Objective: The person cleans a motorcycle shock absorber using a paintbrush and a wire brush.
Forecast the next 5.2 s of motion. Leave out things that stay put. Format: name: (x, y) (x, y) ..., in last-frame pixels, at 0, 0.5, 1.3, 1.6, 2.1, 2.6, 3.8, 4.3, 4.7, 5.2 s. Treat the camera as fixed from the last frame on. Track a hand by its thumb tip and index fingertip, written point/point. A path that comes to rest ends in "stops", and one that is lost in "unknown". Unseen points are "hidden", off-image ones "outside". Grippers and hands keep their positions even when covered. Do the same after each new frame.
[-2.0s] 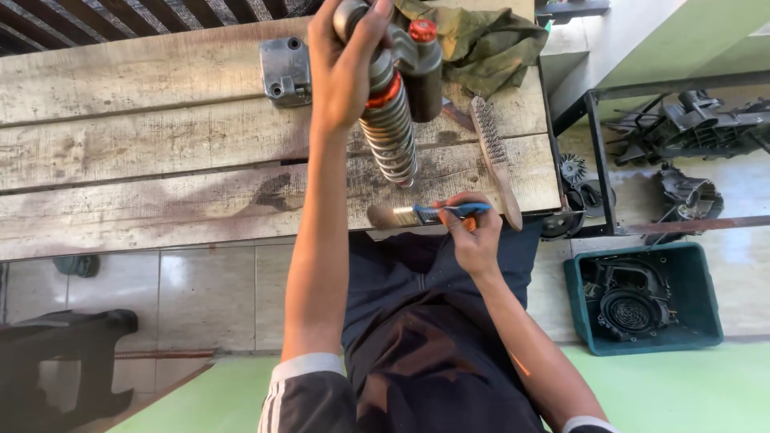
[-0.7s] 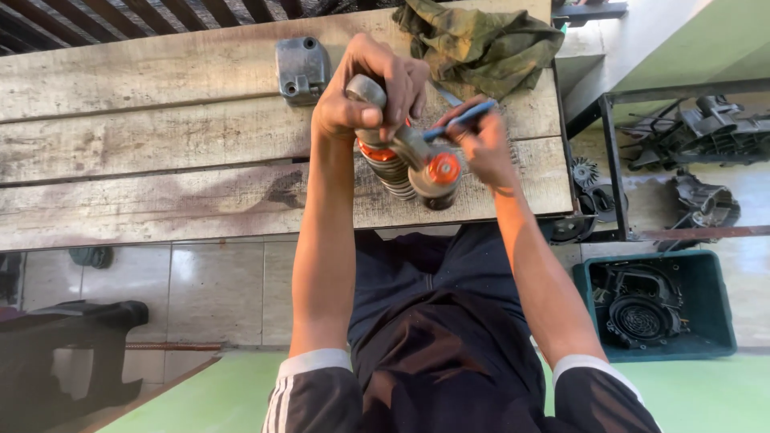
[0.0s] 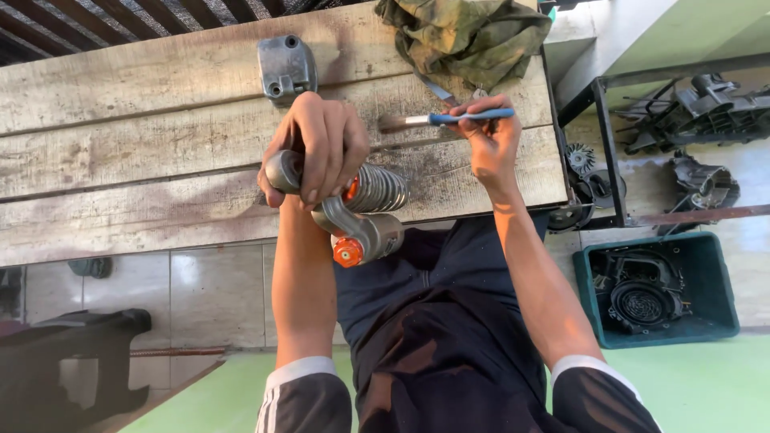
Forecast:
shock absorber with orange trim: (349, 198) (376, 197) (378, 192) (389, 199) (390, 189) (388, 186) (406, 111) (417, 110) (425, 152) (420, 124)
blue-handled paintbrush: (443, 119) (458, 199) (467, 208) (500, 141) (462, 179) (472, 174) (472, 158) (467, 195) (480, 192) (477, 192)
left hand: (267, 203)/(306, 194) (310, 186)/(349, 179) (307, 184)/(347, 175) (331, 196)/(370, 184) (339, 181)/(379, 172) (337, 181)/(371, 168) (405, 30)/(377, 21) (423, 24)/(391, 16) (475, 84)/(459, 69) (465, 34)/(448, 38)
right hand: (459, 120)/(473, 113) (473, 197)/(482, 187) (484, 190)/(496, 177) (549, 131)/(557, 120) (472, 164)/(484, 158) (483, 163)/(495, 158) (489, 148)/(506, 142) (486, 193)/(503, 190) (510, 182)/(527, 181) (506, 193)/(522, 190)

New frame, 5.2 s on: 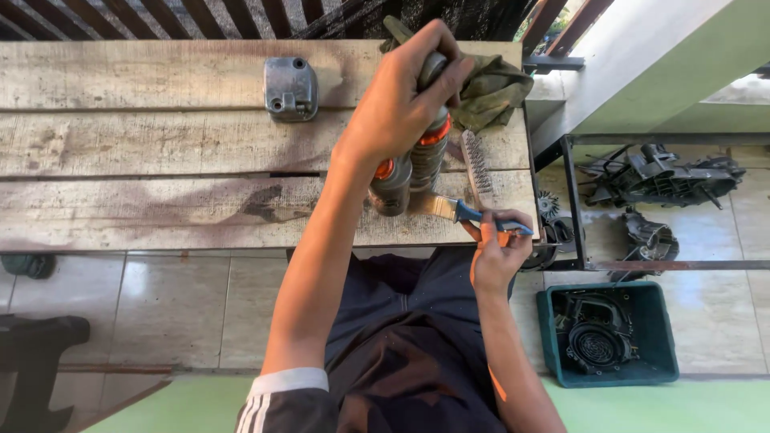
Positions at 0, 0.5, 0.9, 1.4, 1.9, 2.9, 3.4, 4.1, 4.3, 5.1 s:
shock absorber with orange trim: (423, 142) (423, 138) (427, 136) (427, 142) (427, 141) (424, 116) (346, 131) (317, 210) (352, 195) (405, 175)
blue-handled paintbrush: (464, 213) (549, 164) (451, 220) (515, 170) (464, 188) (476, 187) (490, 225) (457, 201) (549, 173) (531, 87)
left hand: (471, 66)/(454, 68) (465, 40)/(453, 45) (464, 39)/(452, 48) (454, 39)/(445, 62) (432, 34)/(446, 62) (446, 29)/(444, 41) (307, 45)/(308, 53) (198, 200)/(217, 208) (240, 193)/(263, 191) (407, 230)/(373, 179)
right hand: (491, 215)/(506, 213) (584, 179)/(613, 184) (470, 220)/(481, 215) (544, 180)/(568, 186) (470, 188)/(486, 180) (491, 188)/(506, 188) (499, 223)/(511, 217) (423, 195)/(414, 183) (464, 182)/(460, 159) (433, 176)/(425, 121)

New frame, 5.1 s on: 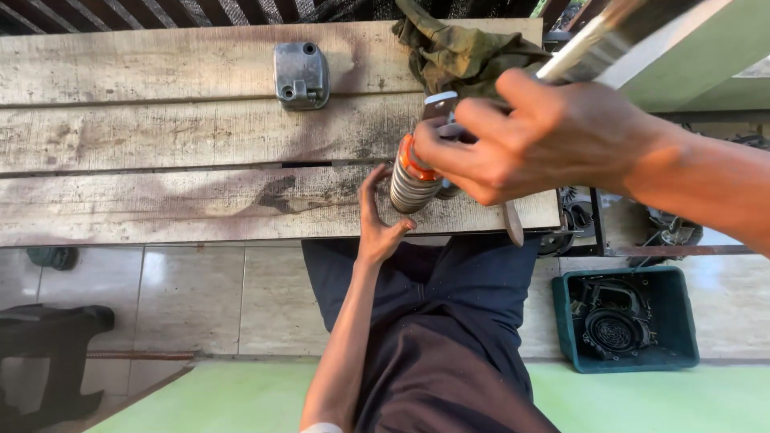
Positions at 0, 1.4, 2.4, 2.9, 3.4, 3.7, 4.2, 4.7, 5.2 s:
shock absorber with orange trim: (417, 166) (399, 175) (402, 190) (404, 201) (403, 207) (405, 193) (399, 154) (394, 153) (400, 157)
blue-handled paintbrush: (559, 70) (454, 128) (576, 174) (476, 189) (487, 207) (572, 149) (457, 244) (475, 213) (479, 193)
left hand: (419, 222)/(383, 169) (350, 172)/(348, 119) (465, 72)/(440, 87) (471, 87)/(444, 113) (482, 68)/(452, 101) (473, 78)/(443, 87) (420, 73)/(456, 49) (426, 75)/(467, 78) (442, 75)/(467, 103)
right hand: (449, 169)/(441, 111) (427, 145)/(378, 121) (610, 189)/(634, 182) (490, 209)/(521, 213) (513, 224)/(545, 228) (591, 164)/(622, 175) (500, 261)/(529, 255) (525, 228)/(553, 232) (522, 214)/(549, 213)

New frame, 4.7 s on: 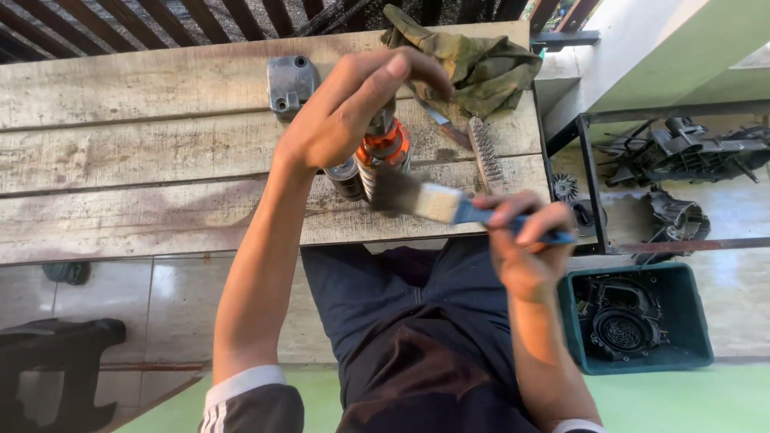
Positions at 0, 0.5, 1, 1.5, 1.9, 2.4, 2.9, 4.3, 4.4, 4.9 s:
shock absorber with orange trim: (378, 152) (386, 156) (390, 153) (405, 169) (401, 169) (398, 159) (379, 170) (373, 162) (370, 158) (397, 151)
blue-handled paintbrush: (467, 210) (470, 191) (549, 181) (559, 168) (444, 207) (448, 185) (450, 157) (422, 114) stops
wooden wire brush: (490, 173) (490, 173) (490, 173) (490, 173) (490, 173) (490, 173) (490, 173) (490, 173) (473, 168) (513, 183)
left hand: (404, 75)/(446, 77) (420, 75)/(449, 102) (414, 138)/(394, 50) (425, 174)/(429, 64) (428, 185)/(428, 58) (435, 153)/(424, 85) (418, 145)/(389, 63) (384, 70)/(382, 113) (371, 61)/(370, 104) (396, 48)/(401, 90)
right hand: (513, 223)/(541, 227) (509, 209)/(536, 207) (611, 201)/(653, 213) (600, 227)/(632, 241) (448, 260)/(489, 275) (480, 214)/(546, 215) (500, 192)/(557, 194) (458, 156)/(473, 141) (483, 189)/(504, 169) (543, 231)/(544, 197)

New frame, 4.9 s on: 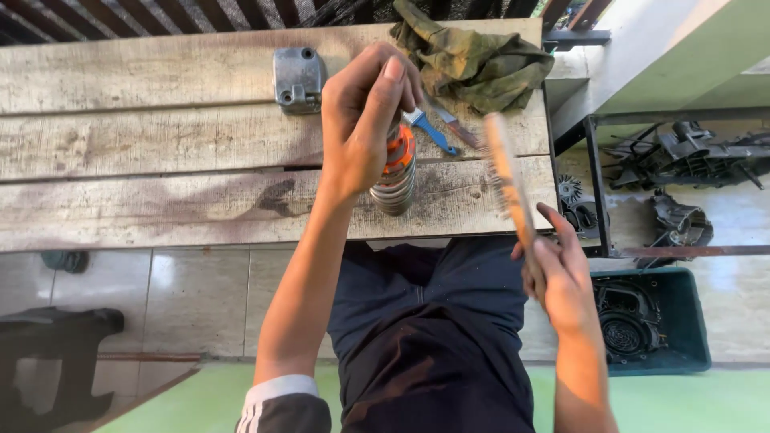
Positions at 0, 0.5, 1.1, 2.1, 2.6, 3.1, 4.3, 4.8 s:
shock absorber with orange trim: (396, 162) (411, 174) (367, 152) (397, 116) (411, 123) (404, 115) (398, 136) (412, 136)
wooden wire brush: (514, 202) (484, 144) (517, 192) (467, 180) (472, 85) (528, 205) hidden hidden
left hand: (395, 61)/(400, 102) (419, 56)/(433, 84) (306, 33)/(334, 79) (338, 0)/(378, 37) (368, 8)/(406, 42) (344, 1)/(383, 32) outside/(404, 36) (391, 5)/(422, 47)
right hand: (539, 240)/(539, 206) (471, 233)/(470, 173) (521, 278)/(520, 229) (479, 270)/(487, 213) (454, 159)/(460, 105) (515, 280)/(518, 228) (441, 226)/(460, 169) (447, 167)/(464, 109)

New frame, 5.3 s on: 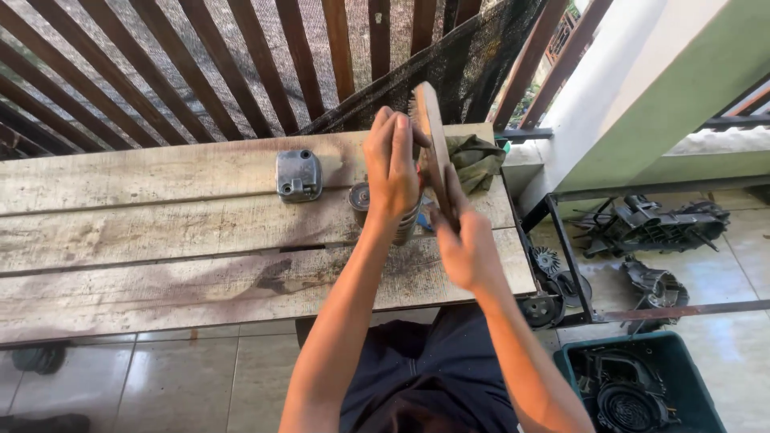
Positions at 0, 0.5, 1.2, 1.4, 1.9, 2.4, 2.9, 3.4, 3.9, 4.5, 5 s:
shock absorber with orange trim: (405, 210) (402, 204) (396, 203) (388, 201) (395, 213) (401, 209) (395, 202) stops
wooden wire brush: (436, 156) (429, 183) (425, 160) (420, 189) (435, 175) (429, 160) (443, 216) (431, 214) (428, 198) (431, 218) (441, 223)
left hand: (397, 115)/(416, 145) (388, 113)/(407, 140) (378, 112)/(398, 138) (362, 101)/(386, 126) (390, 105)/(413, 134) (392, 116)/(412, 144) (380, 110)/(401, 138) (375, 110)/(398, 139) (374, 112)/(398, 141) (357, 111)/(381, 133) (373, 113)/(397, 139)
right hand: (435, 209)/(451, 167) (433, 245)/(446, 193) (429, 225)/(433, 177) (425, 260)/(432, 198) (440, 238)/(444, 180) (434, 218)/(438, 161) (453, 282)/(457, 226) (436, 283)/(446, 220) (436, 271)/(441, 207) (441, 290)/(446, 229) (456, 284)/(458, 234)

